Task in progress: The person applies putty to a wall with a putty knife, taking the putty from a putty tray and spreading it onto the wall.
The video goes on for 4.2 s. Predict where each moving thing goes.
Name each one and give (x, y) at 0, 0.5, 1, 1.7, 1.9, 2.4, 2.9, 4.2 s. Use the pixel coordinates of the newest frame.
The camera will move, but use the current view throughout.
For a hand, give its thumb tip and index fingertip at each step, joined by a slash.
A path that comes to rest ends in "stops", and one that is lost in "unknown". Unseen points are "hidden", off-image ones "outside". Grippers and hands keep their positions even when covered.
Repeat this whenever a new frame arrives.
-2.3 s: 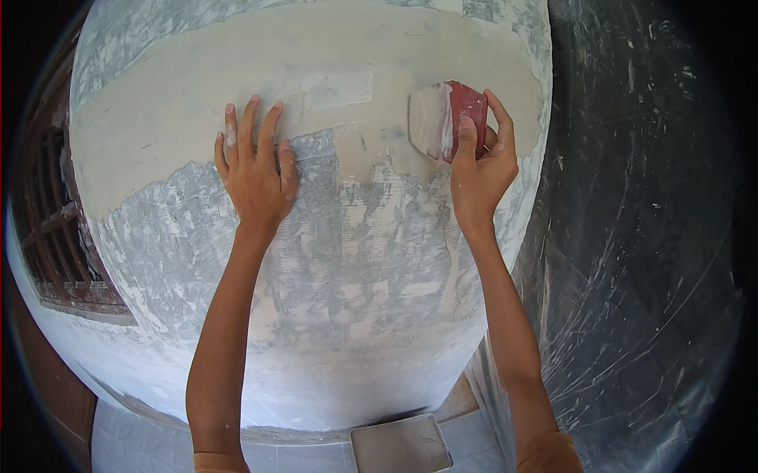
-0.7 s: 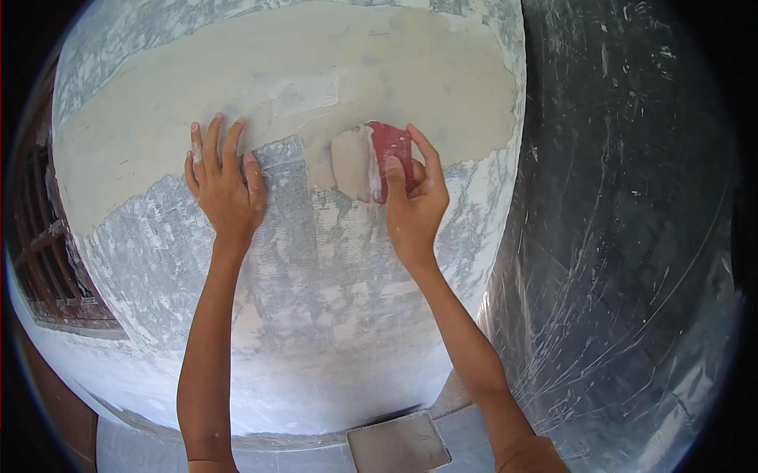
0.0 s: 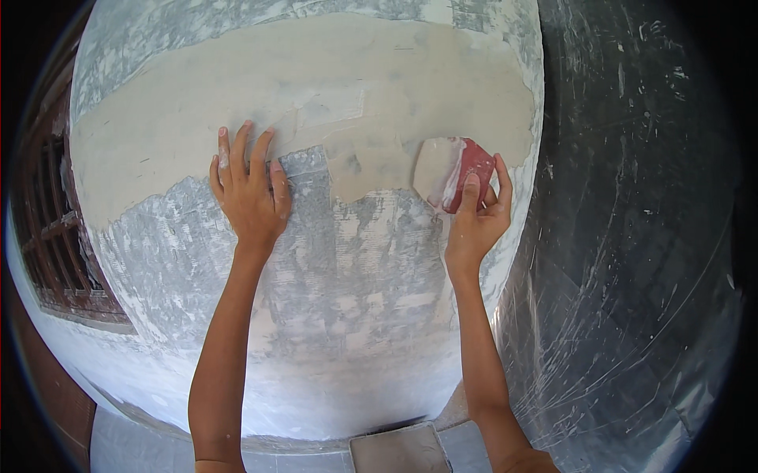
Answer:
red putty knife: (454, 174) (393, 182) (371, 159) (409, 126) (395, 128) (463, 140) (423, 152) (445, 165)
right hand: (472, 175)/(491, 154) (414, 182)/(430, 153) (400, 156)/(413, 129) (433, 125)/(449, 99) (417, 124)/(431, 99) (482, 138)/(499, 120) (448, 150)/(465, 124) (466, 166)/(486, 143)

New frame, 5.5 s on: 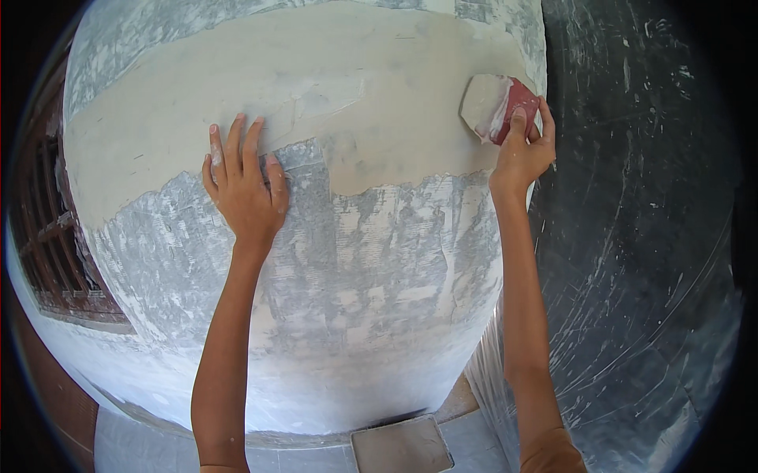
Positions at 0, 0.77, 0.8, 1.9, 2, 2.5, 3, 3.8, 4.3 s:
red putty knife: (499, 110) (360, 148) (368, 146) (450, 157) (500, 164) (489, 143) (419, 111) (441, 240) (412, 397)
left hand: (267, 157)/(259, 120) (259, 159)/(250, 125) (260, 158)/(251, 124) (263, 158)/(253, 124) (265, 160)/(256, 126) (266, 159)/(258, 125) (266, 159)/(254, 119) (273, 240)/(265, 205) (311, 416)/(297, 398)
right hand: (505, 104)/(521, 88) (413, 133)/(425, 105) (422, 134)/(434, 107) (464, 156)/(480, 136) (507, 161)/(523, 147) (501, 140)/(515, 125) (441, 107)/(454, 86) (459, 235)/(473, 208) (422, 393)/(424, 381)

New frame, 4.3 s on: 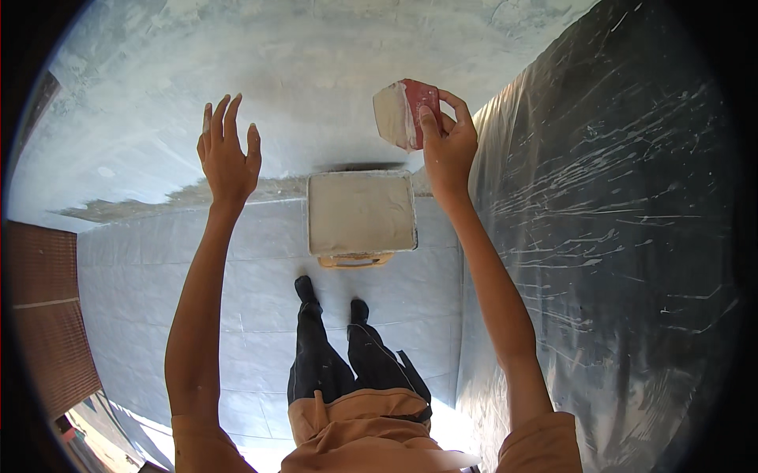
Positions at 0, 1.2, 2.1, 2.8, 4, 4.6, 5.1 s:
red putty knife: (407, 114) (325, 249) (344, 236) (362, 64) hidden hidden hidden
left hand: (254, 124)/(239, 96) (316, 258)/(315, 255) (309, 256)/(309, 253) (205, 104)/(210, 90) unknown
right hand: (424, 110)/(432, 97) (335, 250)/(327, 245) (347, 227)/(345, 221) (387, 67)/(381, 59) unknown

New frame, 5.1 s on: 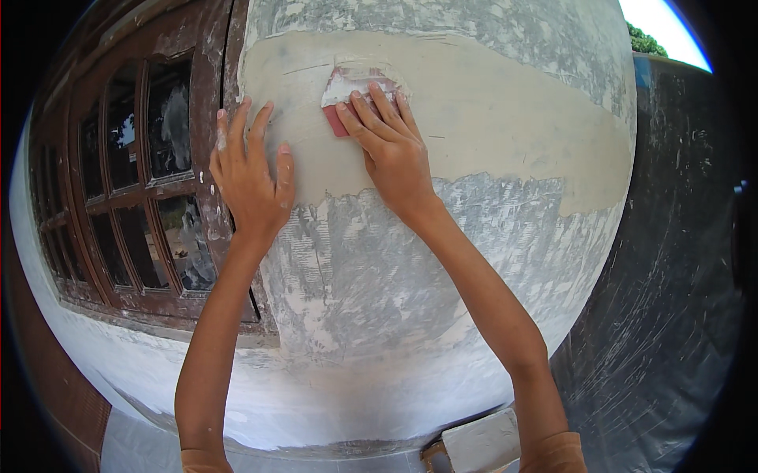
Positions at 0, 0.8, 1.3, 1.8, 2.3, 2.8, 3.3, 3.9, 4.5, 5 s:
red putty knife: (356, 99) (441, 68) (430, 51) (399, 60) (375, 77) (367, 82) (392, 65) (487, 71) (442, 65) (410, 84)
left hand: (281, 146)/(268, 104) (276, 119)/(266, 76) (280, 111)/(273, 67) (280, 112)/(272, 72) (285, 109)/(275, 71) (289, 110)/(278, 71) (278, 119)/(272, 79) (283, 110)/(273, 74) (280, 106)/(272, 67) (274, 109)/(264, 69)
right hand: (361, 137)/(339, 107) (454, 57)/(470, 38) (445, 40)/(465, 21) (430, 51)/(443, 34) (413, 64)/(426, 43) (396, 68)/(408, 46) (417, 53)/(429, 35) (500, 61)/(511, 52) (467, 59)/(479, 44) (444, 75)/(453, 57)

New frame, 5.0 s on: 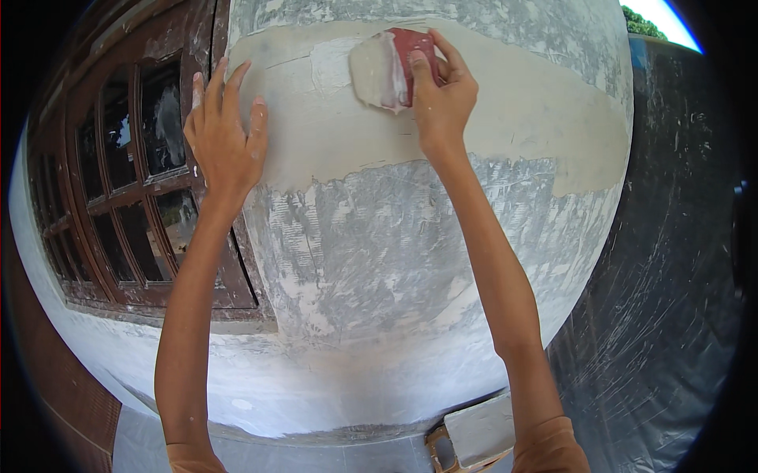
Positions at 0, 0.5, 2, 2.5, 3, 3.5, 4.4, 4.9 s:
red putty knife: (392, 70) (362, 85) (362, 49) (380, 52) (430, 62) (459, 76) (394, 61) (424, 59)
left hand: (260, 103)/(248, 66) (273, 101)/(259, 67) (272, 103)/(261, 67) (268, 104)/(259, 67) (274, 103)/(263, 67) (281, 102)/(271, 65) (271, 104)/(260, 69) (263, 102)/(251, 68)
right hand: (425, 59)/(434, 41) (399, 71)/(408, 49) (383, 31)/(395, 13) (402, 36)/(415, 19) (451, 53)/(462, 38) (473, 68)/(484, 52) (416, 47)/(426, 25) (443, 46)/(450, 26)

